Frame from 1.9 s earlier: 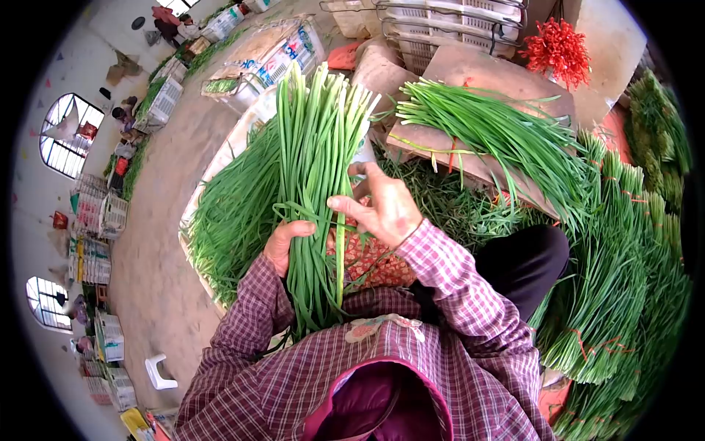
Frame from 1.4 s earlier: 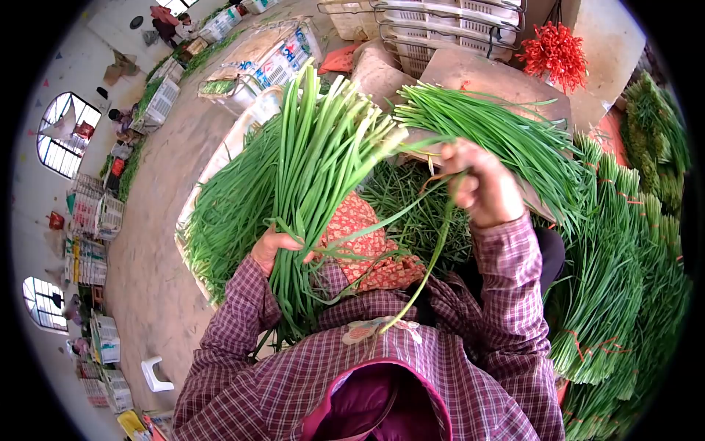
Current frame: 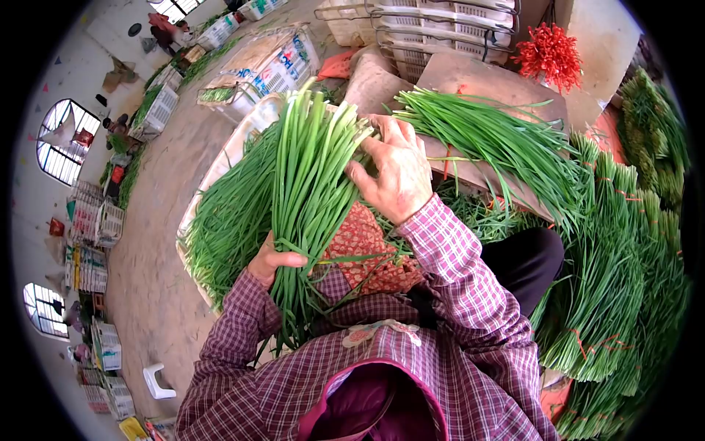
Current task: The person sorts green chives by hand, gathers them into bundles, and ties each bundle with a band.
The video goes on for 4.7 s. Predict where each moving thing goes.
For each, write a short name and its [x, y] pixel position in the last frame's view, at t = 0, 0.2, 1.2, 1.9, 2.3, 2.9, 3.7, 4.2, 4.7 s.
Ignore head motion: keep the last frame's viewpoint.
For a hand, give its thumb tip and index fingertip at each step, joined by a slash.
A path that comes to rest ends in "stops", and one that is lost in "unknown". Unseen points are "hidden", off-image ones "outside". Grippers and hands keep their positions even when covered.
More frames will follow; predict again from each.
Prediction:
bunch of green chives: [307, 201] [309, 201] [306, 204] [295, 205] [298, 205] [306, 205] [332, 217] [336, 218] [340, 223]
left hand: [297, 262]/[311, 230] [292, 264]/[305, 234] [288, 268]/[306, 239] [277, 266]/[303, 247] [277, 270]/[306, 250] [285, 276]/[297, 232] [289, 229]/[312, 200] [288, 233]/[314, 207] [293, 234]/[324, 211]
right hand: [355, 167]/[357, 142] [375, 137]/[381, 122] [360, 165]/[369, 156] [384, 164]/[400, 150] [375, 179]/[393, 168] [389, 159]/[390, 137] [460, 168]/[462, 166] [397, 190]/[411, 188] [446, 199]/[448, 183]

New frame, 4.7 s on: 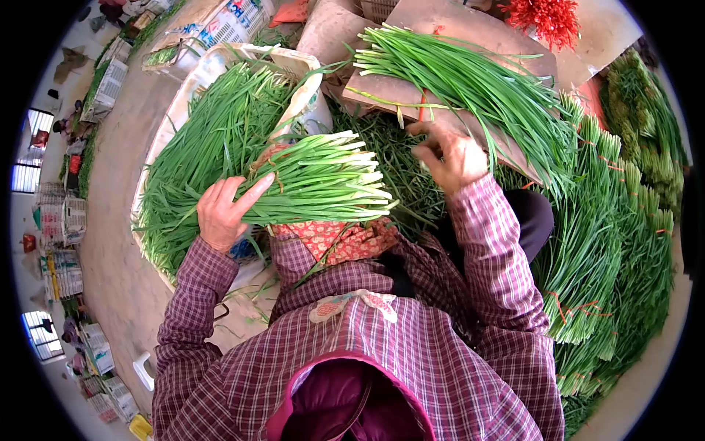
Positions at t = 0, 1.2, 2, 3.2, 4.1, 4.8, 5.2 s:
bunch of green chives: [292, 185] [291, 187] [287, 190] hidden [292, 191] [280, 187] [224, 155]
right hand: [421, 151]/[423, 133] [369, 175]/[371, 169] [332, 142]/[335, 143] [384, 180]/[383, 171] [441, 167]/[445, 164] [422, 142]/[429, 136] [480, 167]/[487, 155]

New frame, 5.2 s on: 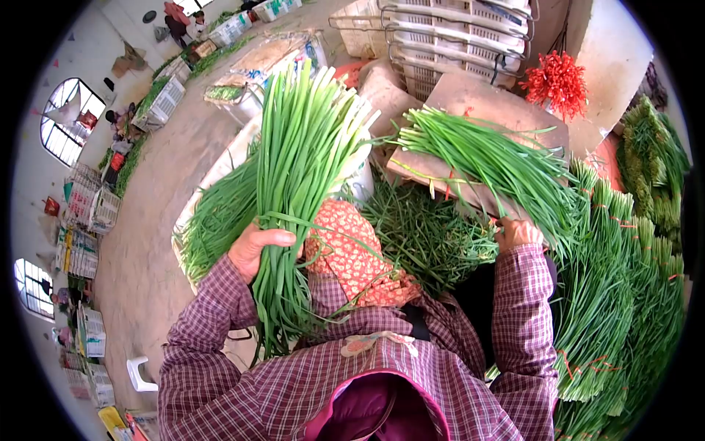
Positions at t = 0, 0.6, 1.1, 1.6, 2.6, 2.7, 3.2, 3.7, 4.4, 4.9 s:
bunch of green chives: [295, 193] [384, 196] [379, 199] [374, 201] [420, 220] [417, 219] [407, 221] [406, 221] [387, 229] [398, 232]
left hand: [289, 241]/[301, 221] [380, 263]/[384, 227] [376, 265]/[377, 230] [364, 272]/[367, 229] [407, 311]/[416, 259] [378, 308]/[390, 245] [403, 98]/[409, 95] [227, 11]/[245, 3] [373, 148]/[371, 124] [387, 161]/[381, 136]
right hand: [494, 232]/[501, 222] [460, 145]/[482, 126] [445, 145]/[463, 132] [532, 113]/[537, 106] [469, 174]/[418, 162] [465, 174]/[415, 164] [451, 170]/[402, 158] [437, 171]/[401, 165] [369, 182]/[384, 141] [396, 159]/[407, 134]

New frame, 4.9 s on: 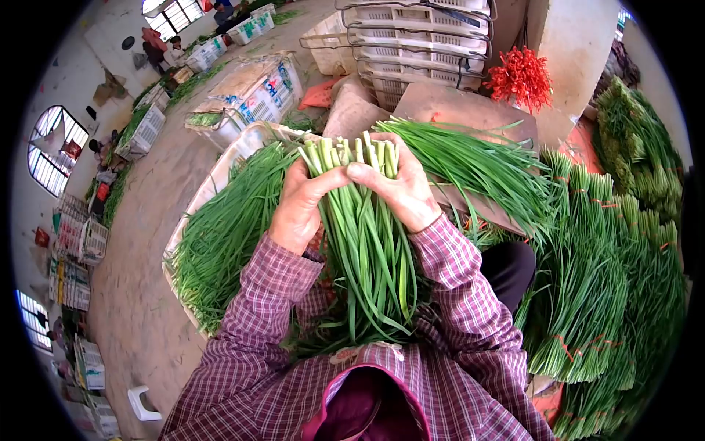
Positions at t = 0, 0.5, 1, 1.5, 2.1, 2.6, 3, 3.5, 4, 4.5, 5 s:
bunch of green chives: [363, 234] [350, 228] [228, 177] [269, 186] [368, 217] [359, 228] [349, 219] [340, 211] [329, 203] stops
left hand: [346, 170]/[340, 148] [272, 122]/[286, 117] [154, 64]/[163, 54] [230, 65]/[248, 49] [340, 109]/[360, 99] [349, 132]/[368, 121] [334, 106]/[349, 88] [319, 99]/[328, 82] [304, 86]/[312, 71] [302, 89]/[311, 75] [301, 88]/[312, 78]
right hand: [353, 167]/[364, 144] [419, 112]/[417, 107] [528, 93]/[520, 86] [458, 78]/[453, 75] [346, 88]/[342, 81] [335, 101]/[351, 80] [369, 138]/[386, 130] [448, 93]/[462, 87] [370, 176]/[370, 154] [372, 170]/[366, 161] [364, 164]/[366, 152]

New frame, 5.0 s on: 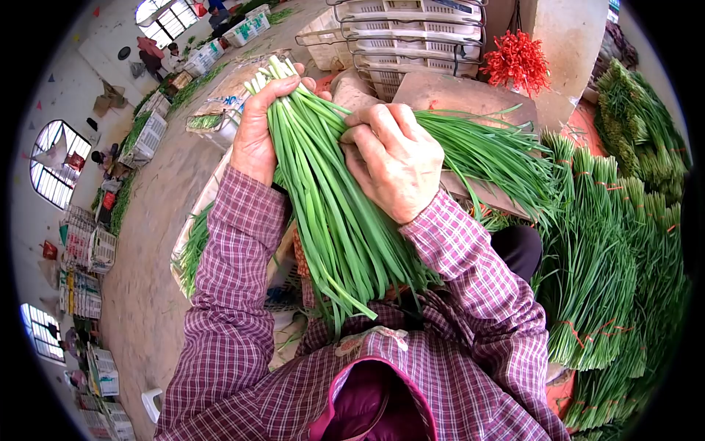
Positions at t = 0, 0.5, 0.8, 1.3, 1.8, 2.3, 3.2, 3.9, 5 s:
bunch of green chives: [328, 193] [332, 194] [329, 186] [284, 145] [258, 124] [259, 117] [247, 134] [233, 145] [323, 251]
left hand: [289, 80]/[301, 71] [294, 84]/[302, 72] [284, 82]/[291, 72] [201, 46]/[210, 38] [167, 43]/[170, 35] [166, 41]/[171, 36] [157, 58]/[164, 38] [182, 56]/[187, 34] [407, 307]/[405, 302]
right hand: [356, 149]/[356, 137] [368, 153]/[369, 138] [390, 162]/[396, 152] [340, 169]/[334, 113] [406, 242]/[408, 237] [319, 206]/[328, 198] [363, 107]/[367, 105] [523, 75]/[518, 70] [394, 238]/[407, 236]

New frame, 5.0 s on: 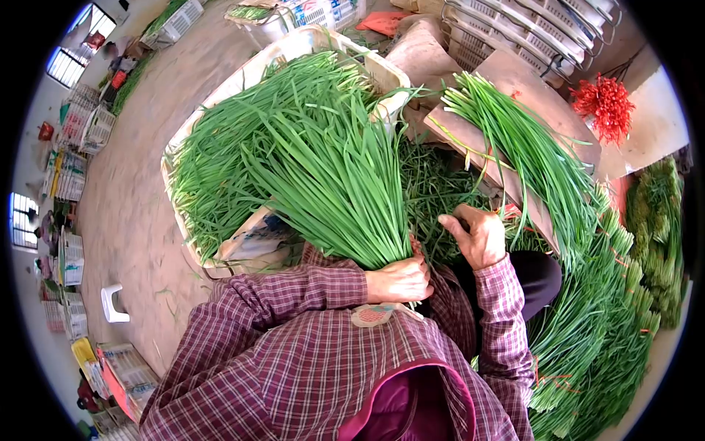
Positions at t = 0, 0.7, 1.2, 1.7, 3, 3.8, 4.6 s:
left hand: [415, 290]/[415, 284] [404, 291]/[418, 286] [413, 272]/[431, 275] [417, 274]/[439, 266] [419, 283]/[442, 272] [423, 283]/[425, 281] [417, 291]/[421, 284]
right hand: [443, 219]/[457, 222] [369, 232]/[358, 221] [379, 212]/[380, 204] [381, 211]/[377, 203] [365, 209]/[366, 201] [372, 213]/[374, 214] [504, 104]/[490, 96]

